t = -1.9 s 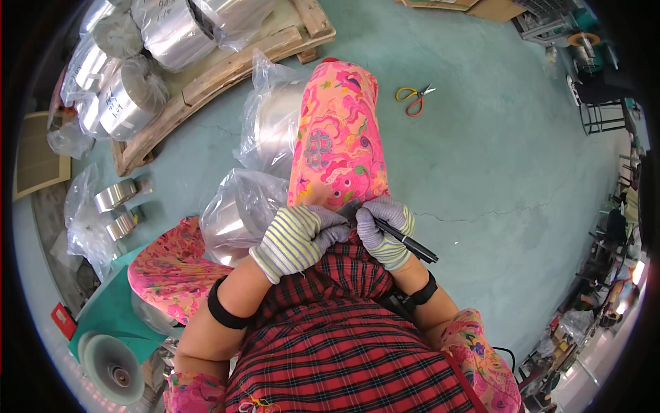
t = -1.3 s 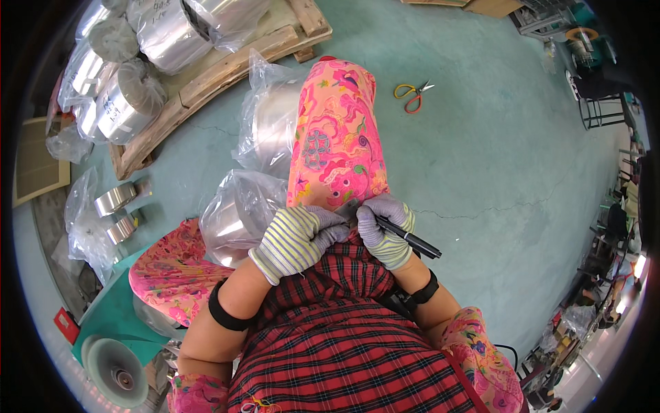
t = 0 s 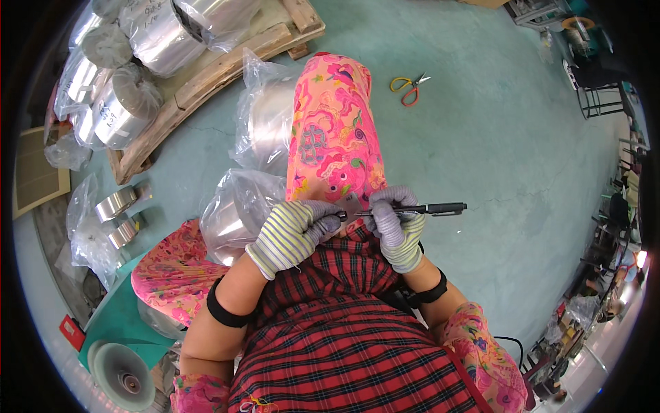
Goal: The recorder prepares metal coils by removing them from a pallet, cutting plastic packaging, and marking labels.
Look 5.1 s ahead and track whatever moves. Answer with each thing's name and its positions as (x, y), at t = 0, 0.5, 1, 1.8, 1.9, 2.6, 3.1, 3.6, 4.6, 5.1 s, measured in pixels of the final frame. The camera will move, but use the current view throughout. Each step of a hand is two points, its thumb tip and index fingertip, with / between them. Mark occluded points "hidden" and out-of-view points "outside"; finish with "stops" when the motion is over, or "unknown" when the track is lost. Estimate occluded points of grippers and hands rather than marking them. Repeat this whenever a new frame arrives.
black marker pen: (415, 210) (406, 209) (453, 191) (445, 167) (434, 168) (270, 200) hidden hidden hidden hidden
small metal foil sample: (351, 208) (349, 205) (368, 199) hidden hidden hidden hidden hidden hidden hidden
metal coil in clear plastic bag: (237, 219) (237, 219) (237, 219) (237, 219) (237, 219) (237, 219) (239, 238) (242, 255) (204, 248) (210, 257)
left hand: (334, 222)/(339, 211) (346, 228)/(349, 213) (359, 230)/(357, 216) (162, 231)/(160, 225) (156, 242)/(154, 237) (233, 260)/(237, 252) (261, 226)/(262, 221) (245, 217)/(244, 206) (208, 230)/(212, 218) (229, 251)/(229, 236)
right hand: (375, 205)/(376, 205) (364, 202)/(371, 209) (439, 176)/(412, 191) (462, 177)/(453, 177) (471, 169)/(459, 169) (266, 217)/(287, 209) unknown

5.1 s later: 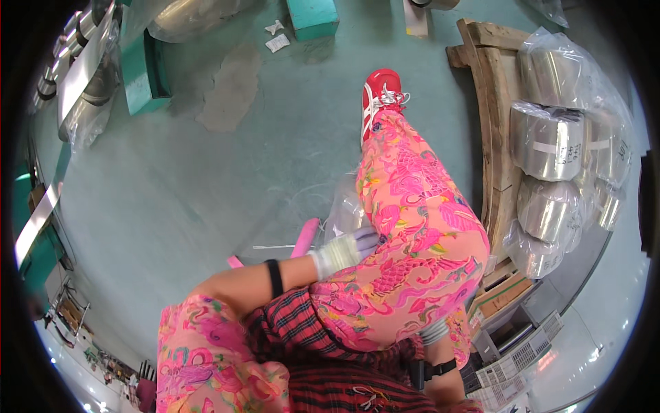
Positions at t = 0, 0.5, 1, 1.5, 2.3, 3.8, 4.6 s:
metal coil in clear plastic bag: (349, 212) (351, 216) (343, 208) (327, 203) (301, 198) (268, 204) (272, 216)
left hand: (359, 249)/(374, 244) (376, 260)/(386, 253) (352, 256)/(369, 249) (346, 260)/(361, 248) (366, 201)/(365, 178) (348, 200)/(336, 175) (273, 189)/(277, 167)

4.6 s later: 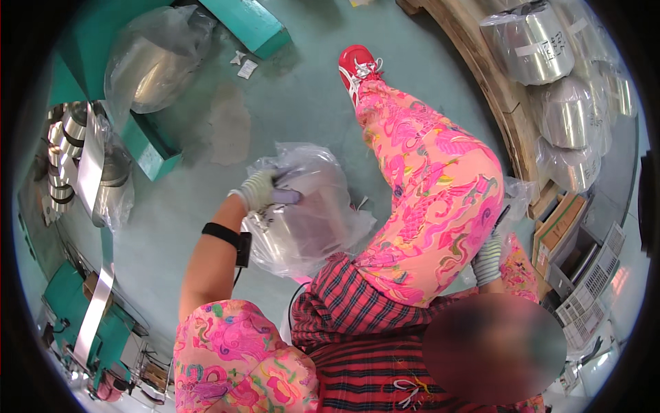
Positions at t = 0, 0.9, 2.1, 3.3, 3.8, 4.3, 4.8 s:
black marker pen: (500, 219) (453, 233) (496, 239) hidden (524, 267) (539, 251) (511, 224)
metal coil in clear plastic bag: (302, 214) (368, 225) stops
shiny metal coil: hidden (480, 218) (487, 212) (478, 207) (505, 233) (497, 222) (489, 214)
clear plastic bag: (518, 196) (518, 196) (492, 227) (496, 217) (520, 238) (533, 237) (529, 218)
left hand: (297, 191)/(296, 171) (219, 186)/(224, 175) (505, 202)/(509, 167) (504, 156)/(495, 150) (504, 180)/(510, 172) (477, 256)/(479, 244) (484, 240)/(491, 223)
right hand: (488, 218)/(479, 218) (441, 237)/(432, 241) (478, 244)/(485, 242) (475, 245)/(468, 247) (515, 255)/(503, 252) (524, 244)/(516, 234) (497, 227)/(496, 218)

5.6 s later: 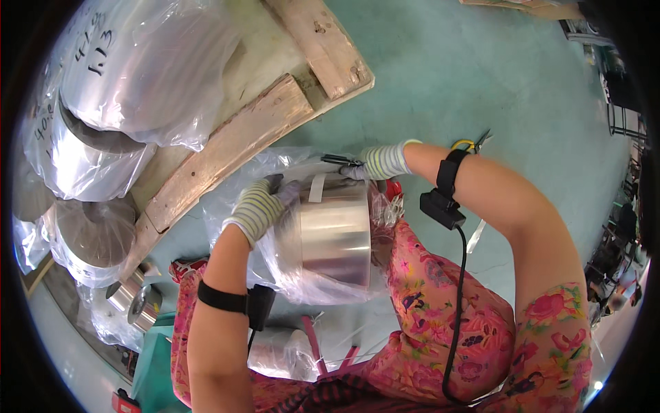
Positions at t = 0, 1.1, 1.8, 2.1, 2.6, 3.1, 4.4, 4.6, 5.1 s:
black marker pen: (341, 161) (350, 188) (530, 129) (417, 168) (400, 159) stops
shiny metal coil: (330, 233) (318, 267) (326, 248) (324, 247) (331, 263) stops
clear plastic bag: (270, 227) (268, 214) (252, 222) stops
white tape strip: (317, 188) (317, 188) (317, 188) (317, 188) (317, 188) (327, 251) stops
left hand: (294, 190)/(279, 178) (269, 243)/(270, 232) (264, 217)/(278, 198) (292, 202)/(296, 190) (302, 236)/(304, 218) (298, 243)/(302, 224) (298, 241)/(302, 224) (297, 241)/(302, 223) (309, 242)/(306, 225)
right hand: (346, 176)/(350, 172) (348, 211)/(355, 213) (534, 123)/(529, 116) (431, 174)/(430, 158) (331, 217)/(324, 209) (327, 222)/(325, 217) stops

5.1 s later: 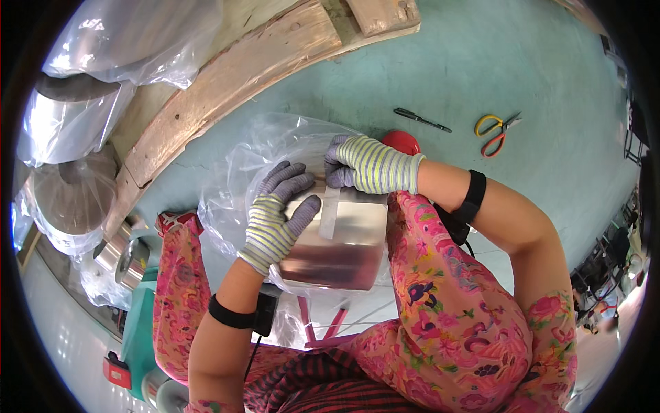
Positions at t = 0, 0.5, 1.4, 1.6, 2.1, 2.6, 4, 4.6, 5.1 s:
scissors with red and yellow handles: (498, 130) (498, 130) (498, 130) (498, 130) (498, 126) (503, 138) (424, 211) (413, 209) (413, 216)
shiny metal coil: (335, 232) (332, 233) (330, 263) (336, 245) (336, 217) (339, 219) (329, 219) stops
white tape strip: (330, 211) (321, 212) (291, 280) (274, 245) (252, 189) (289, 180) (286, 184) (300, 188) (298, 190)
left hand: (311, 202)/(309, 181) (313, 200)/(311, 181) (306, 187)/(304, 175) (302, 197)/(288, 157) (307, 179)/(304, 176) (333, 187)/(325, 176) (323, 184)/(317, 176) (344, 172)/(339, 163) (339, 184)/(327, 180)
right hand: (333, 181)/(333, 170) (336, 206)/(334, 194) (315, 232)/(292, 202) (284, 212)/(279, 150) (488, 132)/(505, 136) (497, 138)/(504, 134) (423, 220)/(411, 207) (413, 220)/(401, 200) (439, 235)/(406, 203)

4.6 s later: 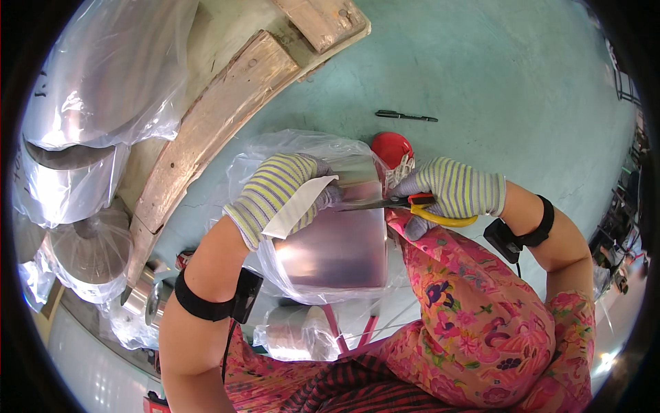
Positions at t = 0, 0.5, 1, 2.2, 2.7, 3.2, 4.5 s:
scissors with red and yellow handles: (409, 205) (406, 212) (407, 205) (383, 210) (377, 210) (368, 210) (344, 213)
white tape strip: (298, 206) (298, 209) (287, 212) (301, 209) (300, 211) (281, 204) (285, 202)
left hand: (335, 184)/(330, 176) (334, 196)/(324, 195) (326, 204)/(321, 196) (334, 195)/(327, 188) (329, 197)/(320, 196) (303, 197)/(297, 194) (312, 198)/(303, 188)
right hand: (413, 216)/(399, 199) (439, 226)/(400, 201) (434, 224)/(386, 206) (391, 220)/(373, 207) (385, 220)/(364, 204) (380, 218)/(369, 204) (351, 222)/(347, 203)

